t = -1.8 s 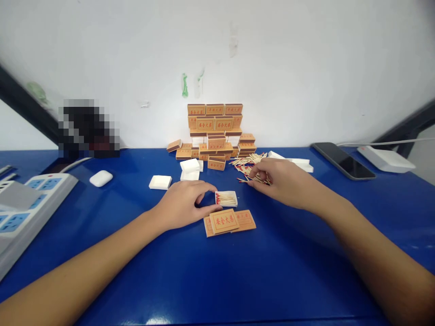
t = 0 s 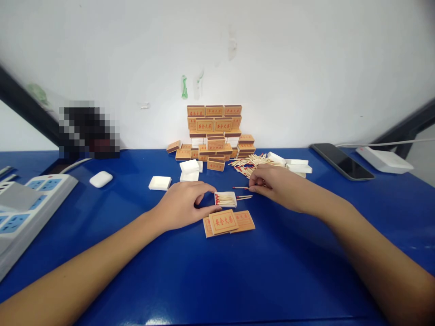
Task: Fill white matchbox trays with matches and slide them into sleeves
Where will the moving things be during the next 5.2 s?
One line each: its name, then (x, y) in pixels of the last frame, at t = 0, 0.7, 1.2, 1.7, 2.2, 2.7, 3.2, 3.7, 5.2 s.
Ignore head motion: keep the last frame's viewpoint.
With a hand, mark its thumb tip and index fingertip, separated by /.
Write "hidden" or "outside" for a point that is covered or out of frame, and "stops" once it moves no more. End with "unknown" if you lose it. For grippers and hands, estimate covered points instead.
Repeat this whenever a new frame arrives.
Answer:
small bunch of red-tipped matches: (243, 193) (242, 193) (242, 194) (245, 195) (245, 195) (224, 197) (224, 197) (226, 199) hidden
right hand: (249, 186)/(255, 190) (246, 183)/(248, 188) (243, 192)/(245, 191) (247, 195)/(254, 200) (249, 194)/(254, 201) (235, 195)/(233, 197) (232, 193)/(232, 197) (241, 186)/(238, 190) (228, 196)/(224, 199)

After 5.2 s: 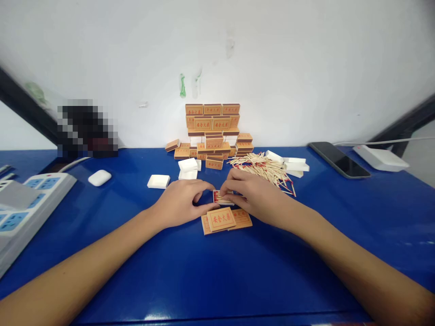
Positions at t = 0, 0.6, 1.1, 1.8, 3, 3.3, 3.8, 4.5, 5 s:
red-tipped match: hidden hidden hidden hidden (242, 196) (242, 195) (245, 197) (229, 190) hidden
right hand: (225, 194)/(222, 197) (225, 191)/(225, 196) (230, 195)/(229, 199) (228, 191)/(231, 195) (231, 194)/(222, 195) (229, 195)/(222, 198) (250, 192)/(251, 193) (236, 188)/(237, 192) (261, 164)/(265, 171)

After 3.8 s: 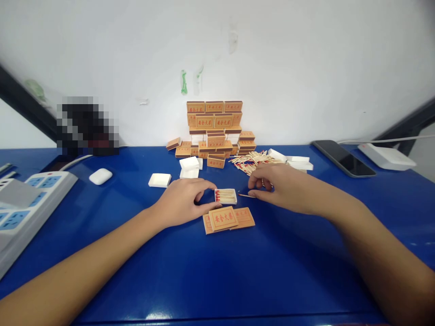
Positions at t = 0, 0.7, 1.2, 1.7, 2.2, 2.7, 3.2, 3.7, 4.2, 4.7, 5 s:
red-tipped match: (247, 196) (231, 189) hidden hidden hidden hidden hidden hidden hidden hidden hidden
small bunch of red-tipped matches: hidden hidden hidden hidden (245, 172) (251, 173) (257, 170) stops
right hand: (252, 191)/(253, 192) (238, 187)/(239, 191) (263, 162)/(267, 169) (255, 173)/(262, 178) (247, 171)/(253, 174) (244, 179)/(253, 185) (252, 175)/(261, 183) (251, 171)/(257, 182) (255, 175)/(252, 176) (253, 178)/(257, 181) (254, 176)/(261, 180)

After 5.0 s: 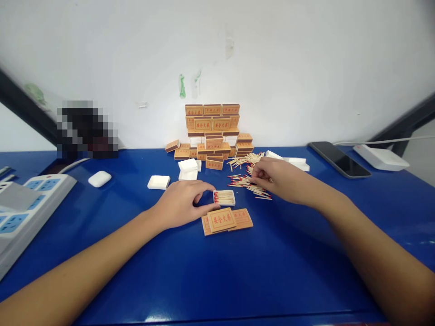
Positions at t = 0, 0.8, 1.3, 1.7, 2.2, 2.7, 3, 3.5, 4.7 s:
small bunch of red-tipped matches: (254, 171) (252, 171) (253, 171) (252, 170) (252, 172) (252, 171) (252, 171) (250, 175) (245, 175)
right hand: (252, 178)/(259, 182) (249, 181)/(256, 184) (250, 179)/(257, 184) (250, 177)/(256, 181) (248, 183)/(257, 188) (249, 182)/(259, 188) (251, 186)/(258, 190) (249, 182)/(254, 185) (243, 177)/(252, 183)

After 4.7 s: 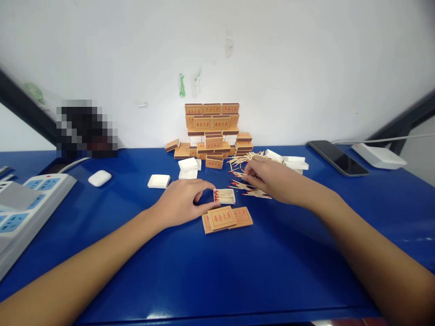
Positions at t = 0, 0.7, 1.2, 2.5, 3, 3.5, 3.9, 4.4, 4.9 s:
small bunch of red-tipped matches: (245, 173) (223, 193) (223, 194) (222, 194) (219, 195) (221, 194) hidden hidden hidden
left hand: (220, 203)/(216, 191) (217, 204)/(215, 193) (218, 203)/(215, 191) (218, 203)/(215, 192) (217, 203)/(214, 193) (217, 204)/(207, 197) (214, 204)/(198, 201) (214, 204)/(211, 186) (220, 205)/(215, 187)
right hand: (243, 175)/(251, 181) (223, 196)/(232, 198) (224, 196)/(230, 199) (227, 196)/(233, 200) (220, 191)/(224, 195) (215, 192)/(216, 190) (207, 193)/(211, 193) (209, 193)/(215, 190) (222, 179)/(220, 184)

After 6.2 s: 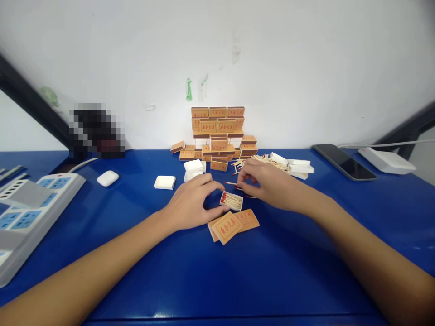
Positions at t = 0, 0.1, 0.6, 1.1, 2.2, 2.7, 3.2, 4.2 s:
small bunch of red-tipped matches: (235, 184) (236, 189) (244, 187) (243, 188) (232, 196) stops
right hand: (241, 184)/(243, 187) (242, 188)/(244, 191) (247, 183)/(252, 189) (246, 188)/(254, 191) (238, 194)/(242, 200) (237, 192)/(240, 199) (245, 195)/(251, 199) (243, 196)/(248, 202)

